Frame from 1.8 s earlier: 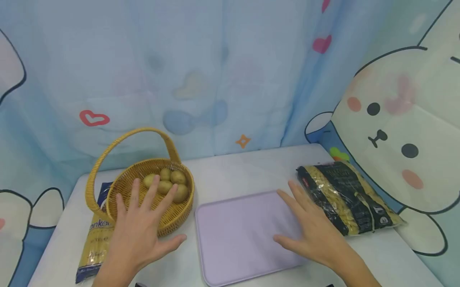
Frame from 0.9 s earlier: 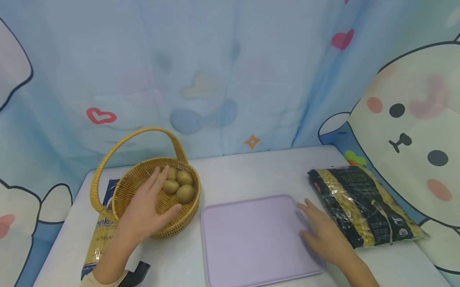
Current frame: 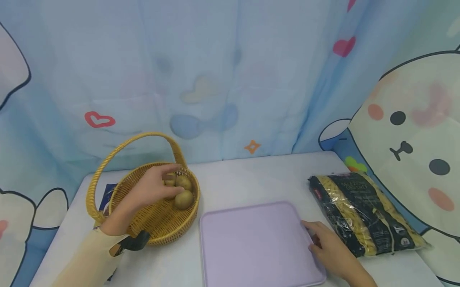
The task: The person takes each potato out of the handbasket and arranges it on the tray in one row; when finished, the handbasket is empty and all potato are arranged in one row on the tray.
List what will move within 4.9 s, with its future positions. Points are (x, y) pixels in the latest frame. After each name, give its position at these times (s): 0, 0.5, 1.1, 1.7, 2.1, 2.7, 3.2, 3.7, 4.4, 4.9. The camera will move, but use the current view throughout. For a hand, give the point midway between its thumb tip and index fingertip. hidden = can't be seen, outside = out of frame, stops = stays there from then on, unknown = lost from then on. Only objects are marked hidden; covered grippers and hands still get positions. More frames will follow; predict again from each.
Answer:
small yellow-brown potato: (184, 199) (184, 199) (183, 200) (182, 199) (181, 192) (183, 188) (206, 194) (225, 215) (219, 222) (217, 220)
left hand: (196, 177) (198, 187) (198, 194) (195, 194) (194, 188) (197, 186) (219, 191) (238, 211) (232, 215) (231, 213)

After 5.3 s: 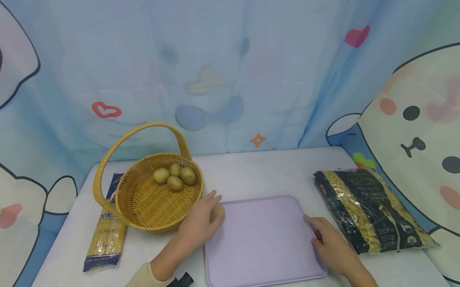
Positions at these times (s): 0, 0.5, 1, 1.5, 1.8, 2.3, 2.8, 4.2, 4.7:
small yellow-brown potato: (175, 183) (175, 183) (175, 183) (175, 183) (175, 183) (176, 184) (180, 188) (184, 185) (198, 177)
left hand: (234, 203) (220, 179) (199, 160) (190, 158) (190, 165) (189, 176) (192, 185) (198, 179) (213, 172)

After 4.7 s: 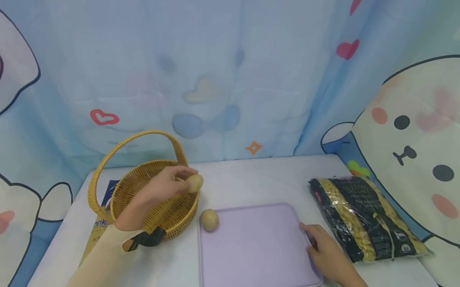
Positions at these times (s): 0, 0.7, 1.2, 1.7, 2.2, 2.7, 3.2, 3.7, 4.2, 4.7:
small yellow-brown potato: (194, 183) (220, 191) (229, 204) (230, 214) stops
left hand: (210, 178) (234, 186) (244, 199) (246, 210) (243, 209) (231, 186) (203, 163) (192, 170) (198, 181) (201, 185)

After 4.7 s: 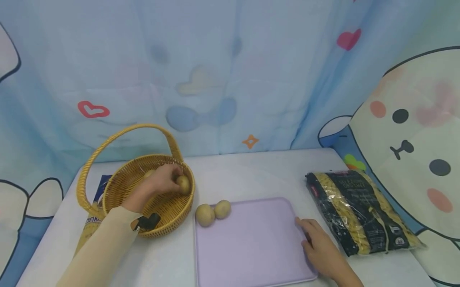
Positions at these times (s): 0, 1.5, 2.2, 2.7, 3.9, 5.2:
small yellow-brown potato: (182, 184) (175, 170) (199, 164) (223, 160) (241, 203) (246, 212)
left hand: (196, 181) (193, 165) (216, 160) (240, 155) (259, 198) (254, 187)

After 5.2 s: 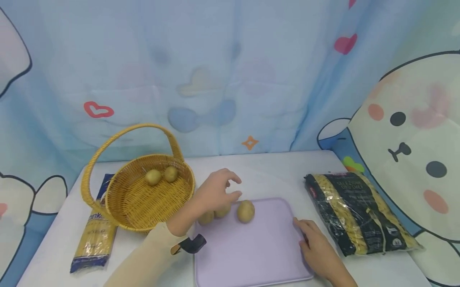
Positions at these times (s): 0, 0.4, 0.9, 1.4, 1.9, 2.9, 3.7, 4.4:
small yellow-brown potato: (170, 174) (170, 174) (170, 174) (170, 174) (172, 173) (177, 168) (198, 167) (231, 176)
left hand: (252, 186) (227, 164) (196, 155) (187, 165) (187, 172) (191, 167) (212, 166) (244, 175)

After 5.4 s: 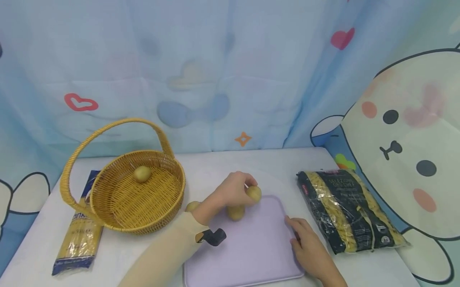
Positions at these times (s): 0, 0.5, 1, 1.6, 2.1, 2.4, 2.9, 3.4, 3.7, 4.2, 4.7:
small yellow-brown potato: (253, 195) (256, 203) stops
small yellow-brown potato: (142, 174) (142, 174) (142, 174) (142, 174) (143, 174) (144, 174) (145, 174) (147, 176) (150, 174) (161, 169) (179, 163)
left hand: (267, 191) (268, 199) (267, 194) (227, 166) (183, 155) (170, 159) (165, 166) (166, 171) (169, 172) (179, 166) (197, 160)

